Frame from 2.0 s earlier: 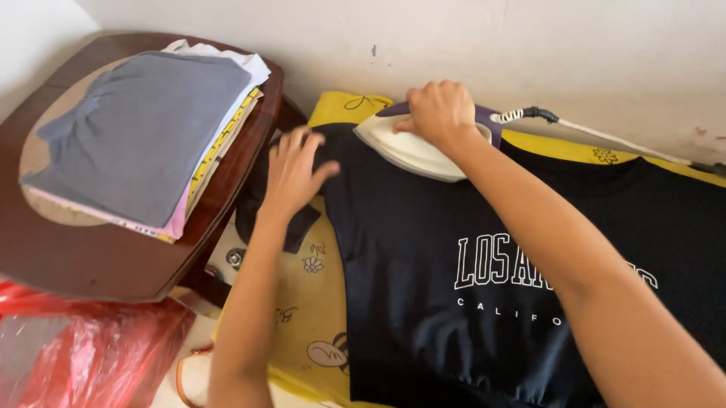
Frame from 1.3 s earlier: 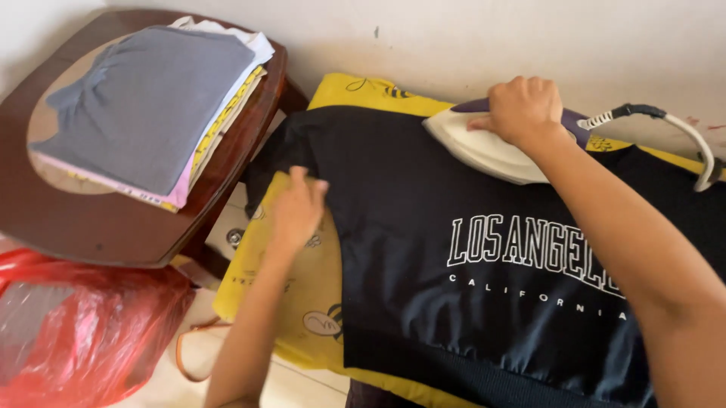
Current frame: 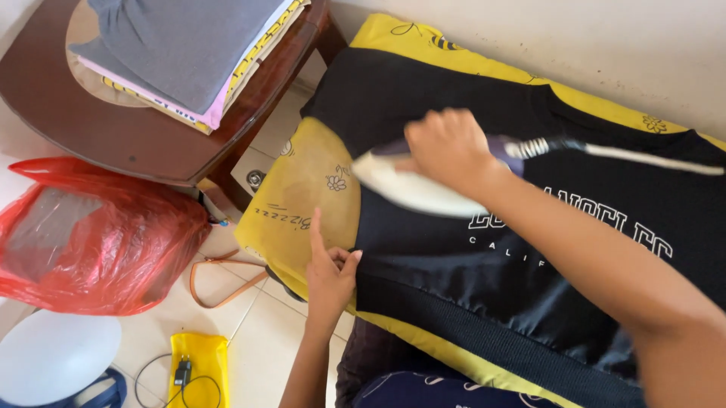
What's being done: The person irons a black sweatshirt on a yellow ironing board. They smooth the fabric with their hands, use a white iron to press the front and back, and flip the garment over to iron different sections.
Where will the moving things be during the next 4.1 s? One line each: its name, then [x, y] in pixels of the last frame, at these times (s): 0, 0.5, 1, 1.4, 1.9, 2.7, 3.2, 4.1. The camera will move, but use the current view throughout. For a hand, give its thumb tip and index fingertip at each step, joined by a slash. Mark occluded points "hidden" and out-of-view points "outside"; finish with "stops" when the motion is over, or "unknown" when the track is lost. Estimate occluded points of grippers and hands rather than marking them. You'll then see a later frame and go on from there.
white and purple iron: [437, 181] [523, 269] [531, 302] [641, 161] [681, 239] outside outside outside
black Los Angeles sweatshirt: [550, 232] [553, 226] [558, 234] [556, 242] [556, 242] [556, 242] [548, 249] [544, 240]
left hand: [356, 256]/[313, 211] [362, 266]/[315, 214] [355, 270]/[315, 220] [496, 354]/[524, 315] [494, 348]/[502, 310] [441, 240]/[432, 212] [363, 202]/[347, 169] [561, 361]/[605, 333]
right hand: [397, 168]/[425, 146] [499, 271]/[530, 245] [478, 305]/[510, 283] [562, 143]/[576, 146] [559, 240]/[601, 229] [684, 407]/outside [685, 344]/outside [686, 322]/outside

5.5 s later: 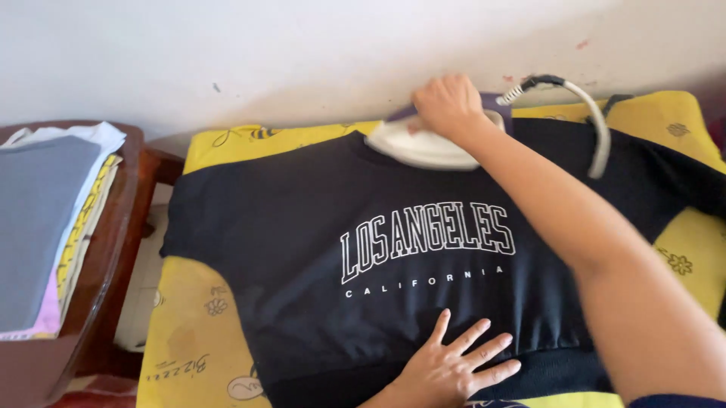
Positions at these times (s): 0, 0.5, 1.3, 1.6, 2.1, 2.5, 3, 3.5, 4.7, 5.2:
white and purple iron: [437, 138] [503, 266] outside outside outside outside outside hidden [537, 255] [372, 234]
black Los Angeles sweatshirt: [429, 252] [429, 252] [429, 252] [429, 252] [427, 234] [415, 198] [409, 198] [414, 200] stops
left hand: [489, 387]/[517, 366] [486, 392]/[496, 384] [440, 347]/[447, 325] [283, 171]/[254, 140] [292, 163]/[281, 154] [267, 251]/[230, 224] [274, 313]/[248, 290] [273, 293]/[227, 275] [267, 259]/[222, 240] [252, 266]/[212, 246]
right hand: [408, 131]/[427, 108] [487, 265]/[515, 244] outside [589, 140]/[603, 107] [561, 135]/[574, 125] [563, 254]/[572, 236] [624, 300]/[603, 283] unknown

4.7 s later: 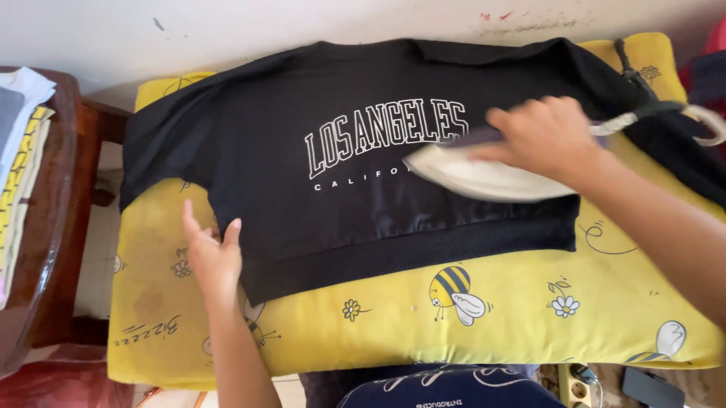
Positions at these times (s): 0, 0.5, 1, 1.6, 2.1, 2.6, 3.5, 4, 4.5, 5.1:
white and purple iron: [505, 167] [332, 174] [269, 201] [223, 218] [196, 224] [317, 247] [272, 290] [456, 260] [194, 293] [177, 322]
left hand: [235, 223]/[184, 203] [220, 231]/[174, 210] [233, 247]/[177, 230] [181, 173]/[123, 173] [134, 176]/[83, 173] [232, 281]/[176, 258] [209, 293]/[134, 286] [214, 292]/[126, 290] [210, 306]/[125, 294] [197, 296]/[167, 286]
right hand: [477, 162]/[502, 133] [313, 179]/[342, 152] [298, 202]/[313, 168] [336, 211]/[349, 176] [215, 226]/[229, 192] [424, 213]/[451, 180] [366, 276]/[382, 244] [500, 256]/[537, 235] [247, 260]/[269, 231] [280, 292]/[287, 260]

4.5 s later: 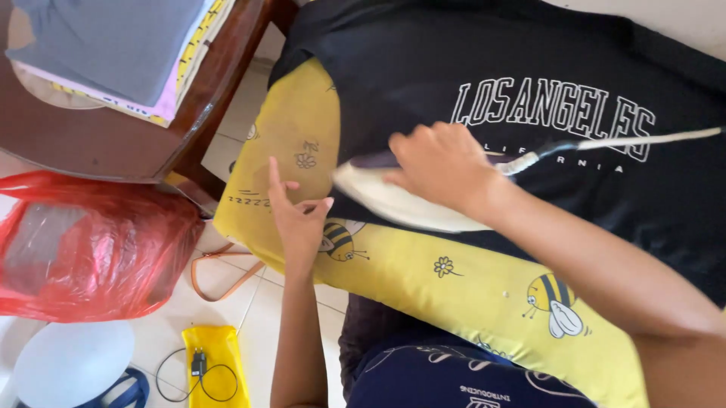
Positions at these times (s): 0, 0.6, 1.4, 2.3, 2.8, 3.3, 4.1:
white and purple iron: [417, 193] [431, 215] [403, 145] hidden hidden outside outside
black Los Angeles sweatshirt: [542, 138] [541, 134] [541, 134] [541, 134] [557, 141] [406, 210] [414, 214]
left hand: [327, 204]/[267, 162] [336, 191]/[315, 170] [378, 232]/[377, 208] [372, 226]/[376, 210] [431, 216]/[469, 202] [289, 271]/[299, 261] [508, 264]/[498, 224]
right hand: [384, 178]/[411, 161] [408, 222]/[422, 195] [385, 148]/[392, 123] unknown

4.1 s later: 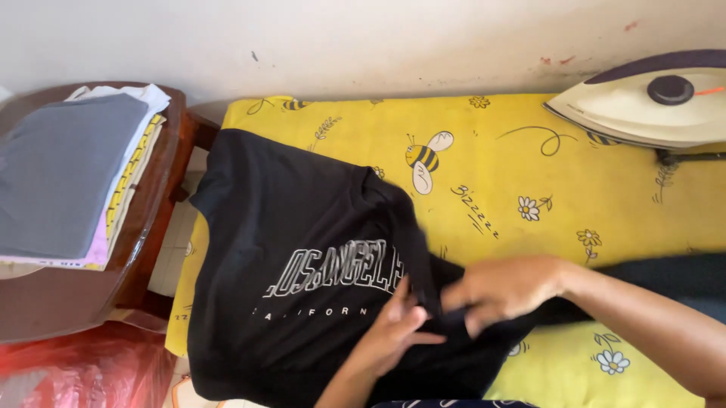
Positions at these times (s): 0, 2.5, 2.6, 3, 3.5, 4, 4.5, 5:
white and purple iron: [647, 104] [647, 104] [647, 104] [647, 104] [647, 104] [678, 107] outside outside
black Los Angeles sweatshirt: [340, 283] [462, 210] [466, 205] [465, 214] [469, 255] [469, 255] [455, 255] [455, 231]
left hand: [420, 308]/[415, 270] [205, 228]/[166, 200] [269, 260]/[252, 227] [295, 315]/[306, 293] [302, 327]/[299, 279] [325, 268]/[325, 229] [341, 148]/[329, 143] [347, 122]/[338, 119]

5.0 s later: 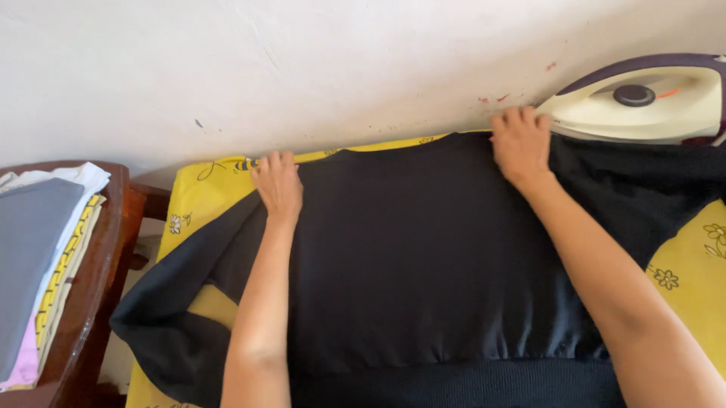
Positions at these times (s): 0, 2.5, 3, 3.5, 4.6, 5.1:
white and purple iron: [635, 102] [635, 102] [635, 102] [635, 102] [635, 102] [599, 86]
black Los Angeles sweatshirt: [420, 261] hidden [432, 250] stops
left hand: [301, 167]/[292, 165] [291, 351]/[287, 347] [416, 333]/[406, 340] [172, 403]/outside [332, 203]/[327, 199] [350, 179]/[339, 155]

